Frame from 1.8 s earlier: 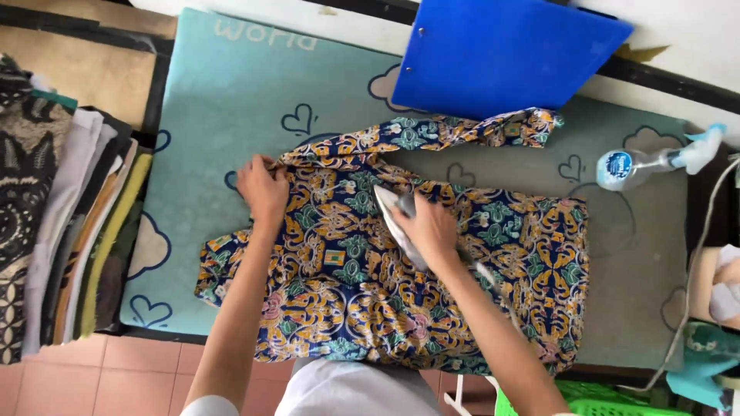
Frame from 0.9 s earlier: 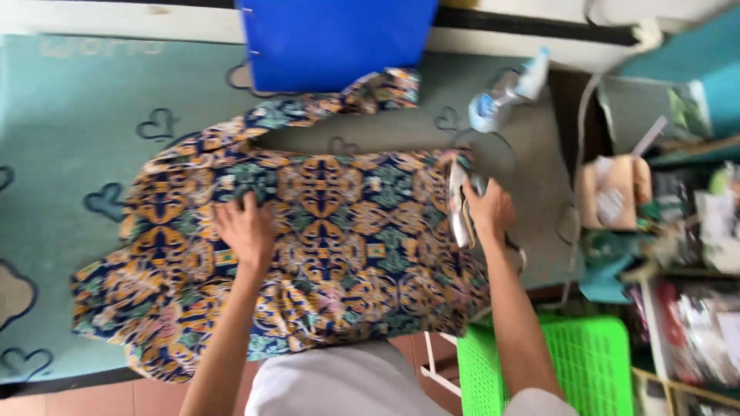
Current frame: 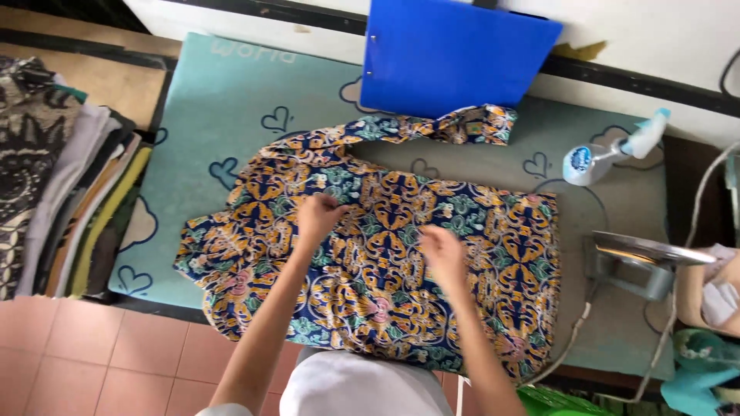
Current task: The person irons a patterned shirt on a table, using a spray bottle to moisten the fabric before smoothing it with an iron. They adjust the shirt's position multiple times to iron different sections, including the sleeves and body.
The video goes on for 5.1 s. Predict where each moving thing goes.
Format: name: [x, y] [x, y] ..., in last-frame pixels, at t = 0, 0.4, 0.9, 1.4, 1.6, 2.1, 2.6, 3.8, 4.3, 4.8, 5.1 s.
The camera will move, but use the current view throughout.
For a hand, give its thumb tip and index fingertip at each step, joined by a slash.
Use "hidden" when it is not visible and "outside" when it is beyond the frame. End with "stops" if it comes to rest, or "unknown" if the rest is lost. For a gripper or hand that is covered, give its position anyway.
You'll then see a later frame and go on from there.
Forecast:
navy and orange patterned shirt: [376, 254] [372, 255] [367, 247] [365, 247] [363, 247] [363, 246] [357, 248] [365, 241] [363, 252] [342, 273] [307, 295]
left hand: [351, 209]/[337, 207] [340, 202]/[332, 202] [341, 197]/[338, 203] [350, 185]/[335, 187] [350, 193]/[341, 185] [365, 198]/[352, 198] [351, 184]/[346, 199] [220, 253]/[186, 254] [209, 265]/[203, 272] [207, 279]/[217, 276] [144, 344]/[154, 294]
right hand: [420, 238]/[421, 230] [371, 202]/[366, 196] [382, 200]/[376, 190] [379, 197]/[377, 184] [376, 197]/[376, 185] [384, 199]/[379, 186] [390, 203]/[390, 184] [435, 262]/[445, 243] [411, 315]/[419, 282] [399, 286]/[400, 269] [357, 208]/[358, 180]

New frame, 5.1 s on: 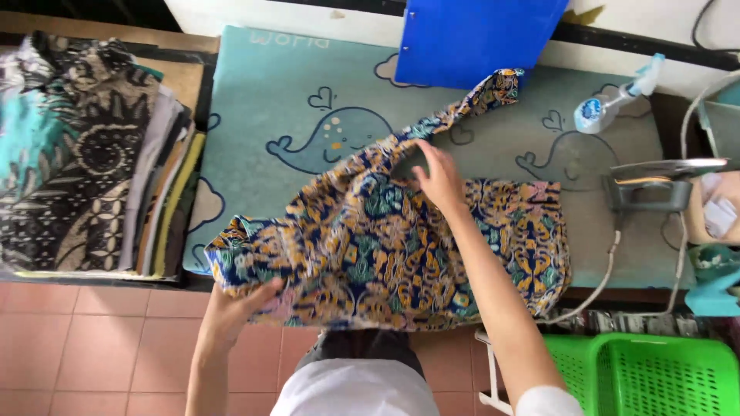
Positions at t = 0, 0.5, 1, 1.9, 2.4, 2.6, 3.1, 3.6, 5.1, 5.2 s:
navy and orange patterned shirt: [387, 248] [334, 289] [323, 343] [311, 358] [307, 241] [310, 238] [307, 233] [331, 227] [305, 236] [295, 231]
grey clothes iron: [657, 183] [657, 183] [657, 183] [657, 183] [657, 183] [657, 183] [657, 183] [657, 183] [489, 208] [484, 231]
left hand: [281, 284]/[267, 248] [191, 363]/[193, 329] outside [245, 409]/[233, 406] [193, 185]/[185, 187] [244, 161]/[233, 168] [394, 202]/[390, 189] [437, 216]/[443, 208] [380, 209]/[389, 186] [369, 188]/[375, 171]
right hand: [416, 168]/[417, 139] [416, 195]/[415, 185] [453, 256]/[455, 250] [471, 222]/[477, 210] [605, 220]/[603, 227] [582, 213]/[594, 216] [590, 208]/[592, 212] [603, 215]/[600, 227] [473, 208]/[487, 204] [470, 239]/[480, 231]

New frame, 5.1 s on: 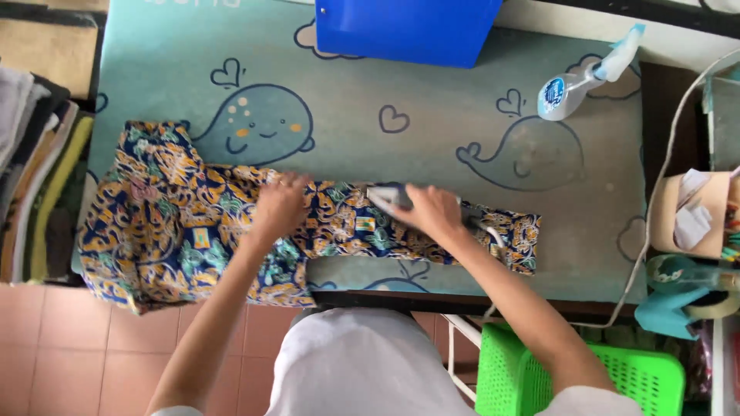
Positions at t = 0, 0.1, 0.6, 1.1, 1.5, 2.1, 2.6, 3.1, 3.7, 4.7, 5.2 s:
navy and orange patterned shirt: [214, 231] [204, 226] [231, 225] [230, 224] [229, 223] [229, 224] [243, 226] [224, 220] [224, 220] [222, 232] [233, 227]
grey clothes iron: [416, 208] [405, 234] [355, 229] [387, 216] [336, 222] [303, 215] [445, 227] [494, 233] [522, 217] [641, 148] [641, 148]
left hand: [299, 202]/[308, 178] [286, 180]/[293, 160] [271, 168]/[263, 172] [267, 168]/[259, 171] [263, 165]/[256, 172] [262, 163]/[256, 171] [261, 163]/[253, 157] [420, 241]/[418, 211] [461, 249]/[456, 215] [441, 254]/[446, 231] [243, 225]/[238, 215]
right hand: [392, 210]/[411, 205] [382, 247]/[398, 236] [332, 214]/[362, 226] [375, 196]/[392, 210] [314, 202]/[337, 218] [275, 207]/[297, 212] [441, 205]/[460, 221] [508, 204]/[514, 217] [532, 196]/[542, 209] [525, 214]/[537, 223] [407, 209]/[436, 187]

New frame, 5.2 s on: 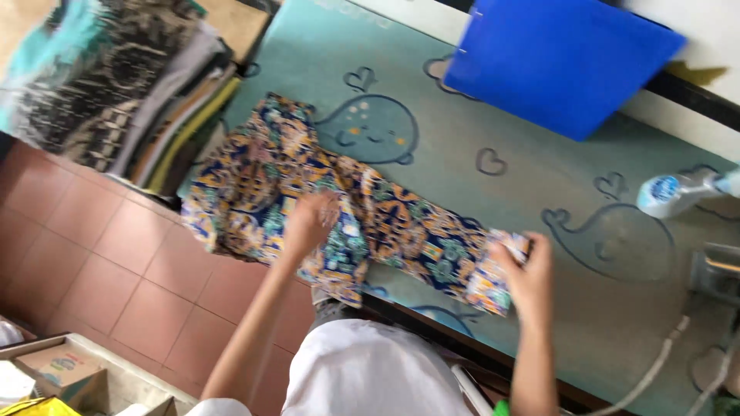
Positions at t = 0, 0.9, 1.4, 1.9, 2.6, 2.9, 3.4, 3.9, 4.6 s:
navy and orange patterned shirt: [324, 208] [304, 206] [372, 238] [486, 250] [489, 250] [500, 269] [513, 266] [506, 267] [481, 258]
grey clothes iron: [719, 272] [719, 272] [719, 272] [719, 272] [719, 272] [719, 272] [719, 272] outside [461, 209]
left hand: [331, 210]/[329, 200] [219, 164]/[218, 168] [292, 171]/[293, 161] [481, 126]/[480, 108] [383, 251]/[368, 243] [393, 288]/[373, 287] [405, 271]/[399, 256] [301, 230]/[286, 214] [234, 205]/[231, 195]
right hand: [493, 248]/[525, 238] [400, 217]/[425, 226] [512, 275]/[526, 279] [715, 297]/[732, 299] [559, 339]/[565, 352] [601, 385]/[625, 395] [694, 331]/[723, 340] outside [441, 199]/[465, 199]

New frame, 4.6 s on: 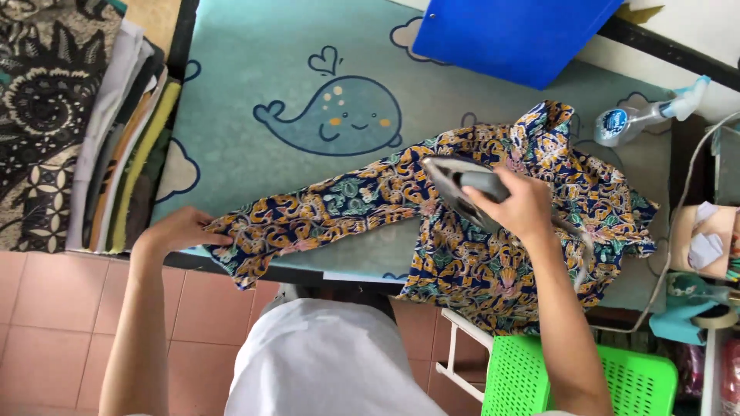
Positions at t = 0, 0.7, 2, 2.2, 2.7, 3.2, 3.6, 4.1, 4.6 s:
navy and orange patterned shirt: [503, 231] [502, 192] [501, 204] [503, 203] [501, 204] [515, 207] [493, 209] [486, 213] [476, 210]
grey clothes iron: [468, 187] [400, 200] [368, 195] [353, 208] [385, 203] [416, 175] [318, 211] [360, 191] [264, 234]
left hand: [236, 246]/[219, 233] [180, 252]/[187, 255] [298, 256]/[275, 195] [298, 255]/[275, 192] [294, 263]/[274, 193] [291, 265]/[272, 197] [207, 252]/[193, 243] [181, 243]/[177, 252] [181, 244]/[179, 255]
right hand: [464, 188]/[485, 182] [379, 213]/[387, 212] [354, 172]/[369, 186] [344, 189]/[359, 201] [380, 176]/[389, 191] [415, 154]/[428, 162] [303, 204]/[319, 214] [347, 173]/[357, 185] [245, 234]/[262, 234]

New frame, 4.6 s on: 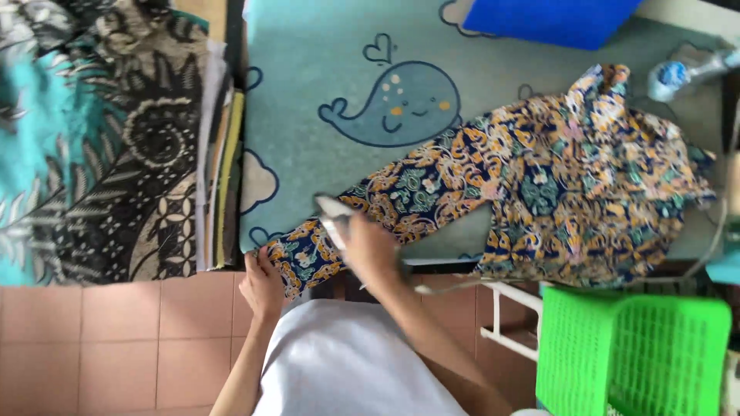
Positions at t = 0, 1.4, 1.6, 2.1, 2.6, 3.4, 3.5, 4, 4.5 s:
navy and orange patterned shirt: [567, 185] [564, 186] [569, 183] [581, 182] [585, 180] [563, 184] stops
grey clothes iron: [345, 231] [432, 234] [457, 236] [505, 241] [496, 242] [327, 207] [325, 206] [327, 211] [294, 215]
left hand: [265, 251]/[263, 261] [295, 275]/[289, 271] [299, 270]/[278, 261] [520, 148]/[503, 137] [363, 198]/[352, 192] [295, 229]/[280, 227] [296, 231]/[280, 227] [269, 264]/[264, 248] [252, 252]/[259, 241]
right hand: [337, 235]/[350, 232] [418, 218]/[438, 224] [452, 217]/[466, 225] [515, 221]/[518, 236] [501, 222]/[516, 238] [315, 204]/[333, 210] [311, 202]/[333, 210] [314, 196]/[335, 203] [276, 214]/[298, 207]

